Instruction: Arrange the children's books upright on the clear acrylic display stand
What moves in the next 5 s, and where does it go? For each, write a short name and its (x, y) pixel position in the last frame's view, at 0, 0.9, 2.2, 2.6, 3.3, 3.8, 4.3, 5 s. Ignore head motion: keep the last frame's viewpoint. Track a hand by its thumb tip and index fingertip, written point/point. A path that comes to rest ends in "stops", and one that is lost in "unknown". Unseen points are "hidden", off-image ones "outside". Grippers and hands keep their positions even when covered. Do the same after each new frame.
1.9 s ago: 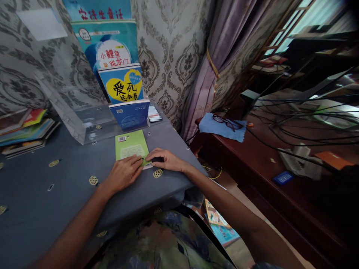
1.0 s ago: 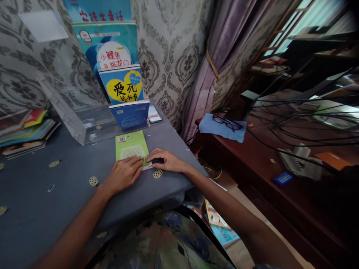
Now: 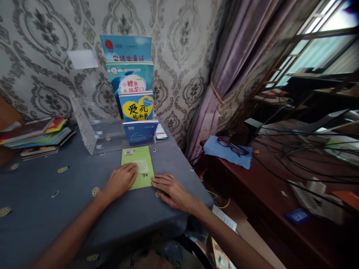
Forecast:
left hand: (136, 172)/(139, 169) (128, 158)/(129, 152) stops
right hand: (157, 194)/(148, 185) (151, 183)/(149, 187) (134, 155)/(128, 150) (146, 154)/(142, 148) (152, 155)/(145, 153) (156, 167)/(147, 165) (161, 188)/(150, 186) (159, 196)/(148, 193)

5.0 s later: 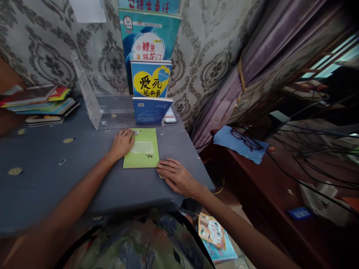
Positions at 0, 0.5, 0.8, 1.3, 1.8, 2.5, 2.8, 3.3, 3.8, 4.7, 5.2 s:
green children's book with a girl on the front cover: (142, 147) (142, 147) (142, 147) (142, 147) (142, 147) (142, 147) (142, 147) (146, 160) (150, 183) (148, 159) (147, 159)
left hand: (133, 137)/(134, 132) (152, 168)/(157, 161) (151, 175)/(158, 166) (134, 178)/(143, 169) (125, 179)/(131, 167) (128, 137)/(132, 133) (128, 134)/(132, 129) (129, 145)/(134, 140) (128, 163)/(136, 155) (130, 164)/(126, 164) (132, 147)/(133, 143)
right hand: (164, 177)/(153, 173) (165, 176)/(155, 174) (165, 176)/(155, 174) (165, 175)/(156, 174) (165, 175)/(157, 174) (166, 175)/(157, 174) (165, 176)/(157, 172) (162, 200)/(158, 189) (179, 214)/(169, 205) (155, 136)/(153, 134) (156, 135)/(153, 134)

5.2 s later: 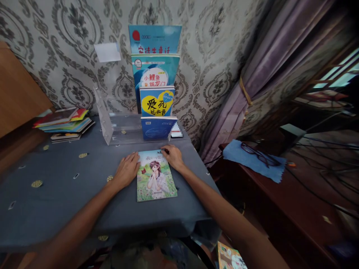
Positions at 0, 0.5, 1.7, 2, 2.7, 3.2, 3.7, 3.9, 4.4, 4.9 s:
left hand: (139, 163)/(141, 158) (138, 162)/(141, 157) (138, 163)/(140, 157) (138, 163)/(141, 157) (135, 162)/(139, 158) (127, 188)/(137, 188) (123, 207)/(135, 210) (125, 208)/(137, 211) (145, 209)/(154, 210) (143, 207)/(152, 208)
right hand: (163, 151)/(160, 149) (141, 164)/(133, 151) (172, 160)/(161, 154) (179, 175)/(166, 172) (179, 202)/(169, 196) (179, 201)/(169, 195) (180, 203)/(170, 200) (180, 206)/(169, 202) (166, 211)/(157, 209) (171, 205)/(161, 201)

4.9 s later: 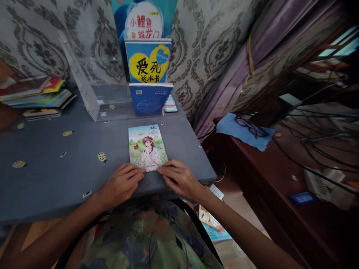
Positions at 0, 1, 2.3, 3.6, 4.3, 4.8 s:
green children's book with a girl on the front cover: (147, 147) (148, 149) (149, 150) (148, 92) (150, 105) (146, 118)
left hand: (137, 178)/(147, 178) (133, 147)/(135, 144) (138, 139)/(137, 139) (138, 82)/(136, 84) (139, 97)/(137, 98) (136, 110)/(133, 111)
right hand: (164, 175)/(155, 172) (162, 144)/(158, 142) (164, 144)/(157, 141) (160, 87)/(164, 91) (161, 100)/(164, 102) (156, 111)/(161, 112)

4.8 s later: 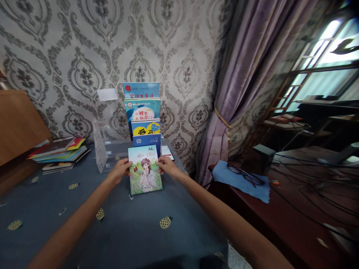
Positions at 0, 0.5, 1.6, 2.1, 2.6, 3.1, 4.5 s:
green children's book with a girl on the front cover: (145, 170) (144, 159) (148, 143) (147, 144) (148, 145) (147, 149) (148, 151)
left hand: (136, 163)/(134, 163) (135, 154)/(134, 155) (136, 142)/(137, 142) (136, 141)/(137, 141) (136, 142)/(137, 142) (135, 146)/(137, 146) (135, 149)/(135, 148)
right hand: (153, 163)/(157, 164) (155, 155)/(158, 157) (159, 143)/(159, 144) (158, 142)/(158, 144) (159, 144)/(158, 145) (159, 147)/(157, 148) (159, 151)/(157, 149)

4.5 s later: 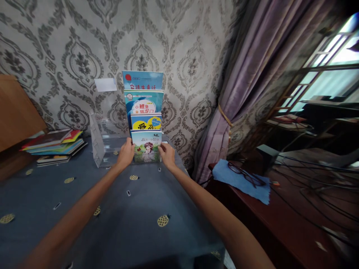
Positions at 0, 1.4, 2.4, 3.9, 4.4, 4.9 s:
left hand: (134, 145)/(134, 144) (135, 147)/(135, 147) (136, 150)/(135, 151) stops
right hand: (159, 147)/(157, 145) (161, 151)/(158, 145) (161, 155)/(161, 143) stops

